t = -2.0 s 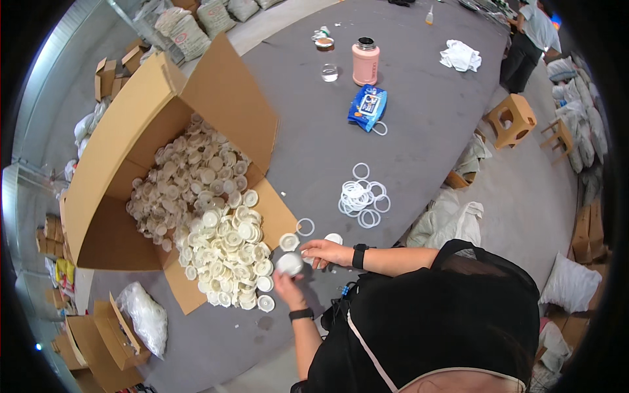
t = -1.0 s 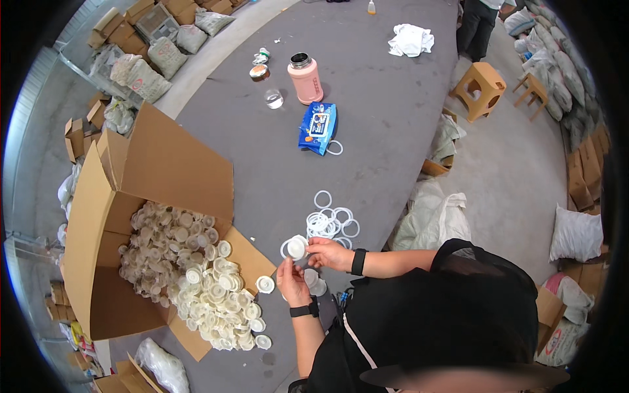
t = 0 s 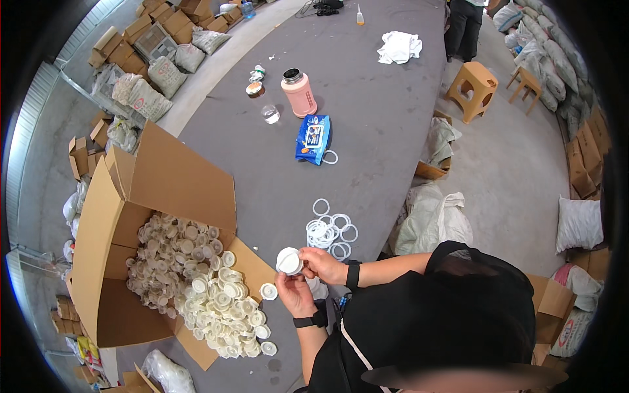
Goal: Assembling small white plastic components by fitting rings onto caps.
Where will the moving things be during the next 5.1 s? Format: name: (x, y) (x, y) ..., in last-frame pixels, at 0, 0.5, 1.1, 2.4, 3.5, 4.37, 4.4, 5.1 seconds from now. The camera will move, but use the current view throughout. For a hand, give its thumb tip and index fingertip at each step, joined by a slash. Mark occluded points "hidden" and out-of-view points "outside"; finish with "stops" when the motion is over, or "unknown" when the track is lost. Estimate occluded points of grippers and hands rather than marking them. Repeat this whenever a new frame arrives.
white plastic cap: (289, 260) (299, 290) (299, 294) hidden hidden hidden hidden hidden
thin white ring: (289, 263) (299, 290) hidden hidden hidden hidden hidden hidden
white plastic cap: hidden hidden hidden (284, 289) (322, 260) (290, 247) stops
white plastic cap: hidden hidden hidden (256, 286) (256, 286) (255, 289) (256, 288) (266, 277)
left hand: (278, 273)/(284, 266) (282, 279)/(287, 276) (261, 309)/(255, 310) (282, 298)/(282, 291) (297, 262)/(294, 260) (263, 290)/(258, 288) (263, 290)/(258, 287) (261, 286)/(263, 283)
right hand: (300, 254)/(298, 261) (291, 273)/(300, 284) (300, 280)/(300, 283) (300, 276)/(297, 277) (326, 249)/(324, 255) (354, 248)/(355, 244) (348, 250)/(348, 246) (278, 241)/(278, 236)

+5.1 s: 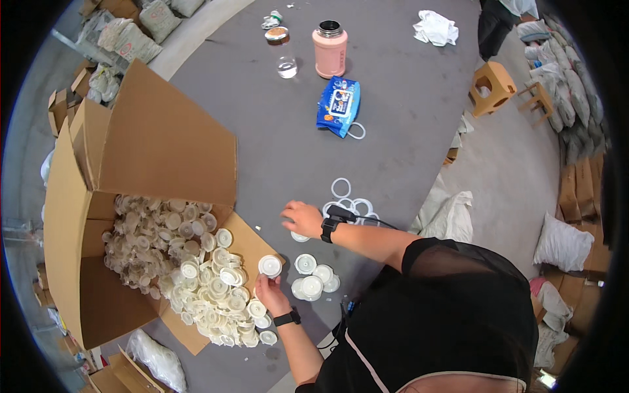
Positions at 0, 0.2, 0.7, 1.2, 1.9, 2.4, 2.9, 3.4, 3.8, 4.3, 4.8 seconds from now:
white plastic cap: (269, 265) (304, 247) (373, 220) (348, 220) (315, 263) (310, 295) (318, 322) (303, 300) (295, 280) hidden hidden
thin white ring: (341, 188) (341, 188) (339, 192) (331, 206) (313, 269) (314, 306) (322, 330) (304, 303) hidden hidden hidden
white plastic cap: hidden hidden hidden hidden (263, 296) (263, 296) (263, 296) (263, 296) (260, 289) (342, 235) (363, 222)
left hand: (263, 275)/(265, 271) (292, 252)/(295, 247) (330, 190)/(326, 188) (319, 216)/(319, 214) (303, 276)/(302, 277) (291, 303)/(297, 301) (290, 314)/(304, 316) (295, 313)/(292, 307) (269, 297)/(264, 294) (320, 233)/(318, 232) (325, 216)/(322, 214)
right hand: (286, 223)/(284, 217) (301, 236)/(297, 238) (380, 215)/(374, 217) (360, 211)/(349, 213) (325, 269)/(318, 264) (324, 292)/(318, 294) (316, 305)/(309, 313) (301, 285)/(297, 293) (298, 278)/(297, 275) (341, 232)/(337, 230) (371, 215)/(363, 217)

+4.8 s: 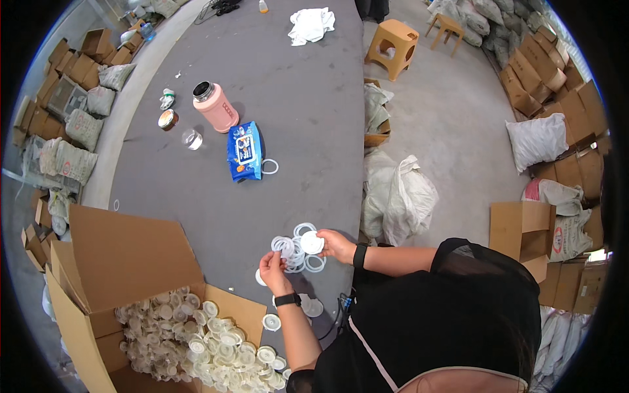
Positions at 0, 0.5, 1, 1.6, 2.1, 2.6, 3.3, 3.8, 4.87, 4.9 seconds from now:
white plastic cap: (312, 243) (280, 283) (281, 315) (309, 342) (290, 325) hidden hidden hidden hidden hidden
thin white ring: (282, 247) (280, 285) (281, 318) (309, 342) (290, 324) hidden hidden hidden hidden hidden
white plastic cap: hidden hidden hidden hidden hidden (304, 274) (305, 256) (280, 295) (291, 336) (292, 336)
thin white ring: hidden hidden hidden hidden hidden hidden (276, 258) (275, 297) (292, 338) (293, 338)
left hand: (277, 253)/(275, 252) (278, 296)/(279, 296) (276, 327)/(277, 325) (285, 337)/(289, 337) (271, 355)/(266, 354) (279, 274)/(279, 272) (273, 269)/(271, 268) (275, 309)/(276, 309) (281, 348)/(276, 336) (283, 348)/(276, 337)
right hand: (316, 233)/(311, 238) (287, 275)/(282, 279) (292, 313)/(288, 315) (293, 339)/(305, 341) (290, 331)/(292, 331) (305, 270)/(306, 272) (309, 251)/(308, 254) (290, 294)/(290, 294) (278, 324)/(281, 333) (278, 324)/(281, 333)

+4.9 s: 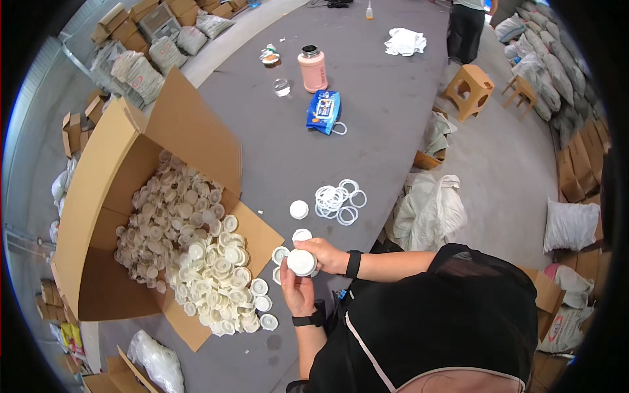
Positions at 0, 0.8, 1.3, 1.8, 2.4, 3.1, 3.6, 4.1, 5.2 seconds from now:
jagged white plastic cap: hidden (269, 262) (347, 201) (362, 185) (356, 179) (323, 208) (325, 201) (295, 222) (307, 254)
thin white ring: hidden hidden hidden (314, 203) (308, 214) (325, 228) (313, 233) (290, 223) (307, 256)
left hand: (287, 270)/(286, 258) (267, 269)/(266, 268) (315, 197)/(312, 201) (307, 208)/(305, 208) (300, 221)/(300, 221) (317, 232)/(316, 231) (306, 233)/(305, 233) (283, 231)/(284, 229) (285, 244)/(291, 247)
right hand: (297, 241)/(293, 254) (297, 247)/(293, 249) (352, 201)/(350, 205) (360, 196)/(361, 191) (356, 186)/(357, 185) (325, 205)/(323, 209) (326, 198)/(325, 201) (307, 224)/(305, 223) (303, 236)/(309, 248)

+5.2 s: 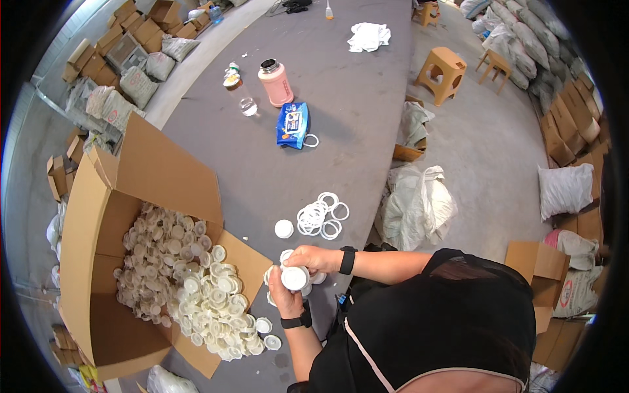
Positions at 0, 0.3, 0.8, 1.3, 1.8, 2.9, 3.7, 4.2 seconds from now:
jagged white plastic cap: (294, 277) (289, 265) (289, 262) (274, 225) stops
thin white ring: (294, 278) (306, 271) (303, 270) (299, 269) (296, 268) (276, 269) (283, 277) (295, 285)
white plastic cap: hidden hidden hidden (237, 277) (282, 251) (281, 267) (283, 274) (295, 285)
left hand: (271, 269)/(278, 271) (272, 280)/(276, 278) (268, 278)/(264, 276) (247, 278)/(228, 273) (288, 273)/(286, 269) (270, 278)/(269, 279) (269, 284)/(272, 282) (272, 279)/(279, 280)
right hand: (286, 261)/(294, 271) (292, 257)/(291, 264) (289, 257)/(286, 259) (288, 258)/(284, 262) (288, 240)/(284, 250) (288, 259)/(280, 264) (292, 262)/(287, 268) (287, 271)/(293, 280)

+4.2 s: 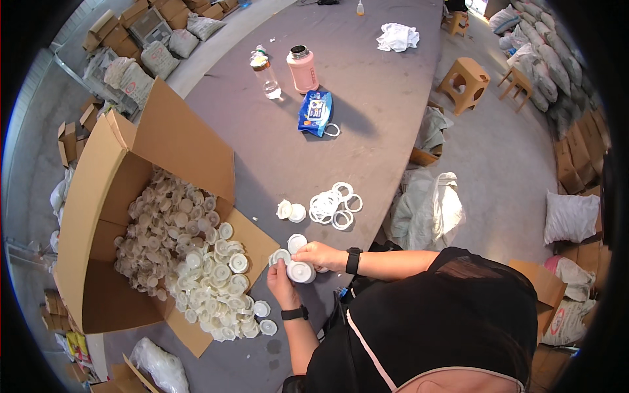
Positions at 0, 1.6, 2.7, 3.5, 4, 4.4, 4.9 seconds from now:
white plastic cap: hidden (282, 232) (288, 240) (283, 246) (284, 252) (282, 252) (279, 260)
thin white ring: hidden hidden (263, 256) (277, 249) (281, 254) (279, 254) (277, 262)
left hand: (278, 263)/(284, 265) (286, 253)/(288, 249) (273, 264)/(272, 258) (283, 264)/(277, 260) (275, 266)/(274, 268) (278, 268)/(271, 261) (272, 272)/(270, 266)
right hand: (294, 256)/(299, 265) (291, 225)/(290, 231) (296, 234)/(295, 240) (291, 250)/(290, 248) (293, 258)/(289, 249) (292, 250)/(285, 241) (291, 258)/(287, 261)

